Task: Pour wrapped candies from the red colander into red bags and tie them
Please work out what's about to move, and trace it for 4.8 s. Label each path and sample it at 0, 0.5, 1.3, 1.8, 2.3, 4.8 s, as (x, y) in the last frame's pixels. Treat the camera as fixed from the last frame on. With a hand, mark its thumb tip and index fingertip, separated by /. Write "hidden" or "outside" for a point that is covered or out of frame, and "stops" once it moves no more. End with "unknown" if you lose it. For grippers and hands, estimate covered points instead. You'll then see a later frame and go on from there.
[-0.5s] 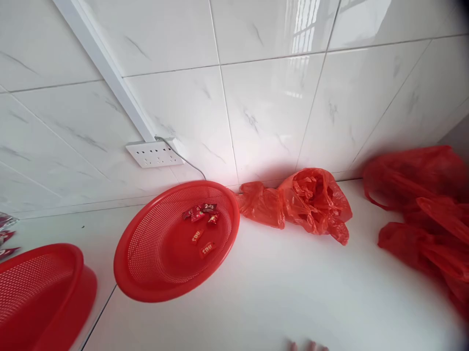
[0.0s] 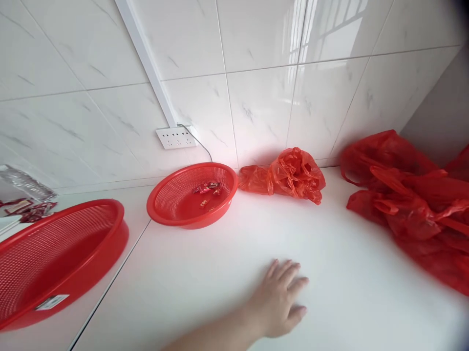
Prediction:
red plastic bag: (256, 179) (256, 179) (256, 179) (287, 249) (285, 291) (282, 241)
left hand: (305, 314)/(308, 280) (273, 265)/(275, 243) (257, 249)/(260, 237) (240, 230)/(244, 230) (272, 270)/(275, 259) (250, 257)/(247, 234)

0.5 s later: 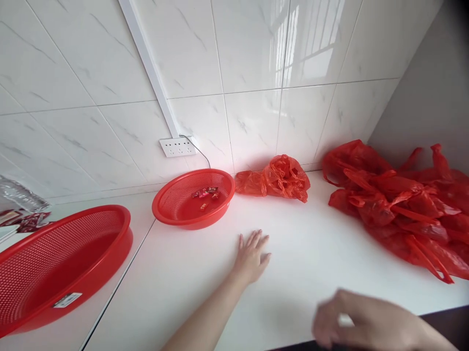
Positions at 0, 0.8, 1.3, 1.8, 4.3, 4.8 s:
red plastic bag: (250, 183) (250, 183) (280, 242) (279, 271) (275, 232) (243, 249)
left hand: (269, 255)/(270, 237) (255, 242)/(257, 233) (239, 227)/(242, 228) (268, 253)/(270, 247) (249, 249)/(246, 231) (225, 258)/(221, 245)
right hand: (314, 305)/(309, 319) (255, 199)/(254, 194) (298, 218)/(298, 215) (286, 222)/(281, 211) unknown

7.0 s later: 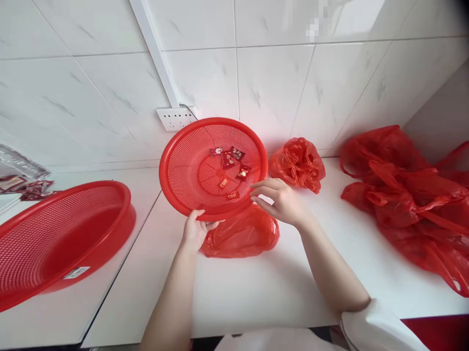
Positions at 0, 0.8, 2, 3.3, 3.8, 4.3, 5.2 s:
red plastic colander: (213, 169) (232, 159) (239, 160) (220, 160) (244, 164) (207, 155) (234, 166)
bunch of wrapped candies: (232, 164) (245, 191) (247, 192) (239, 190) (257, 194) (235, 184) (246, 203)
left hand: (206, 210)/(209, 207) (226, 218)/(227, 213) (229, 219)/(229, 212) (220, 214)/(220, 207) (230, 220)/(230, 211) (212, 213)/(210, 205) (222, 218)/(221, 214)
right hand: (255, 198)/(252, 197) (252, 201)/(245, 192) (234, 217)/(233, 201) (236, 216)/(230, 214) (242, 213)/(230, 210) (239, 213)/(233, 206) (238, 221)/(240, 204)

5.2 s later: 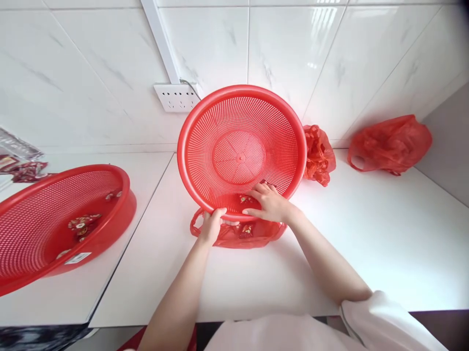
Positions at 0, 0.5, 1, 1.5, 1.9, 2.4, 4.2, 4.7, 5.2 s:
red plastic colander: (241, 154) (234, 150) (213, 144) (239, 148) (207, 149) (212, 120) outside (38, 246) (34, 233)
red plastic colander: (64, 223) (64, 223) (64, 223) (64, 223) (64, 223) (64, 223) hidden hidden (192, 165)
bunch of wrapped candies: (253, 194) (249, 190) (246, 217) (234, 233) stops
left hand: (226, 209)/(225, 205) (223, 206)/(223, 204) (213, 202)/(208, 193) (224, 207)/(225, 207) (210, 201)/(208, 195) (210, 205)/(211, 193) unknown
right hand: (244, 213)/(244, 195) (247, 191)/(244, 189) (246, 209)/(242, 205) (250, 199)/(250, 187) (247, 207)/(234, 198) (262, 187)/(266, 176) (117, 294)/(127, 254) (97, 266)/(104, 224) (206, 249)/(198, 239)

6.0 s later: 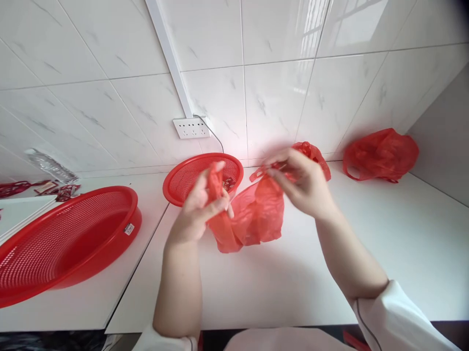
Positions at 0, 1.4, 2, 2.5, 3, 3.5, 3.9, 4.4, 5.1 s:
red plastic bag: (248, 216) (248, 226) (251, 222) (255, 217) (266, 210) (271, 224) (381, 212) (421, 215) (421, 215)
left hand: (228, 201)/(223, 167) (239, 185)/(248, 190) (241, 187)/(250, 170) (233, 191)/(242, 183) unknown
right hand: (274, 171)/(266, 168) (256, 214)/(246, 176) (261, 186)/(263, 191) (281, 173)/(279, 175) (305, 163)/(302, 171) (271, 222)/(269, 212) (393, 211)/(388, 208) (349, 179)/(345, 179) (345, 159)/(352, 156)

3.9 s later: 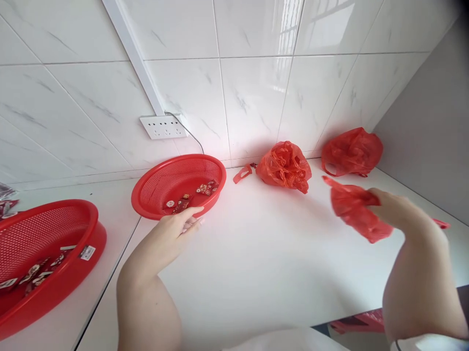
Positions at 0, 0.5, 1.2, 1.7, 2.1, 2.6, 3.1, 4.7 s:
red plastic bag: (359, 211) (393, 212) stops
red plastic bag: hidden hidden (313, 147) (235, 193) (221, 206) (223, 216) (251, 235) (245, 234)
left hand: (203, 221)/(207, 213) (211, 221)/(212, 215) (215, 215)/(216, 205) (220, 196)/(224, 196) (176, 186)/(186, 181) (182, 191)/(193, 194) (200, 230)/(222, 239) (216, 249)/(230, 228)
right hand: (368, 207)/(364, 204) (329, 179)/(325, 178) (327, 161)/(333, 158) (269, 185)/(270, 187) (271, 197)/(269, 203) (256, 202)/(244, 188) (270, 181)/(270, 178) unknown

